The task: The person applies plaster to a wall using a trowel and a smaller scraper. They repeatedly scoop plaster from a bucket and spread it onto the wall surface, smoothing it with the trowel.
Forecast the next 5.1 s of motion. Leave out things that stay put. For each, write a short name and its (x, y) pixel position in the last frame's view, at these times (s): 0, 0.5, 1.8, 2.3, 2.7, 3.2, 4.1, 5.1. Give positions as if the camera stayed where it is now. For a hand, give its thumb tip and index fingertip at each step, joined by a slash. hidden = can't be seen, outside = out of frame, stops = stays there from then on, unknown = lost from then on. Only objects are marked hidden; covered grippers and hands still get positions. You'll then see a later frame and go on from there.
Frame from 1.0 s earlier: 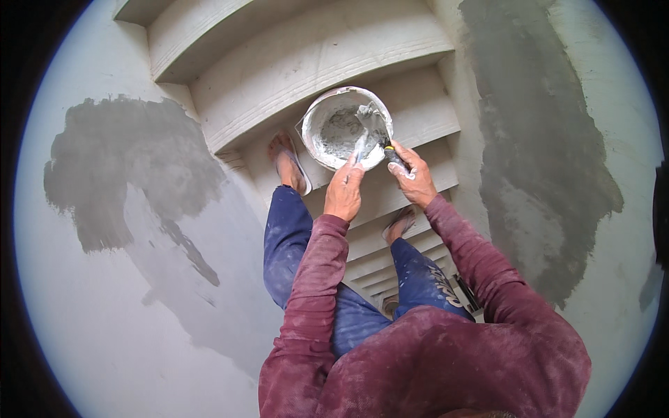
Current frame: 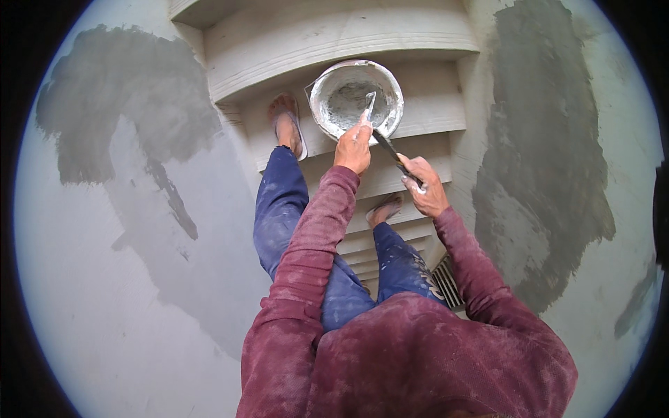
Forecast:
blue flat plastering scraper: (367, 112) (356, 123) (337, 121) (340, 120) (282, 91) (253, 89) (253, 83) (287, 95)
putty knife with black and yellow handle: (393, 155) (383, 117) (404, 135) (379, 102) (362, 122) (360, 99) (356, 106) (415, 100)
left hand: (368, 127)/(364, 119) (346, 123)/(355, 127) (332, 151)/(339, 131) (329, 153)/(337, 128) (277, 90)/(278, 85) (229, 92)/(251, 77) (232, 87)/(252, 77) (244, 92)/(290, 76)
right hand: (409, 181)/(402, 156) (391, 124)/(377, 125) (420, 136)/(414, 137) (385, 102)/(386, 110) (372, 121)/(375, 123) (372, 102)/(371, 100) (361, 107)/(362, 102) (434, 126)/(421, 98)

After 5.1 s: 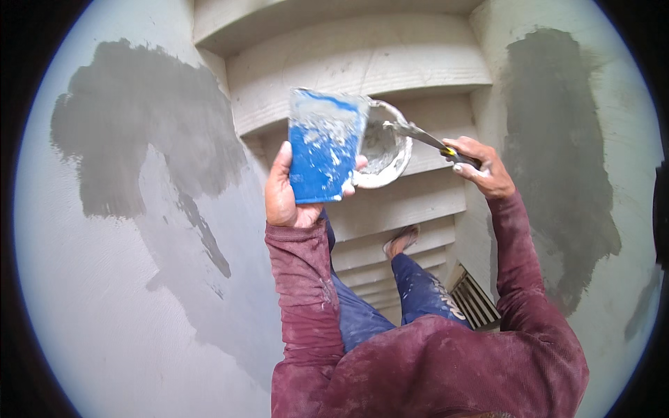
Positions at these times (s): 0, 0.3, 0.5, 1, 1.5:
blue flat plastering scraper: (325, 145) (378, 160) (379, 163) (375, 170) (416, 140)
putty knife with black and yellow handle: (439, 146) (471, 132) (465, 134) (432, 116) hidden
left hand: (284, 142)/(326, 126) (337, 148)/(377, 134) (341, 154)/(382, 140) (313, 172)/(357, 148) (391, 132)/(415, 133)
right hand: (457, 171)/(445, 145) (495, 154)/(484, 124) (490, 150)/(477, 126) (458, 134)/(440, 108) (377, 182)/(376, 172)

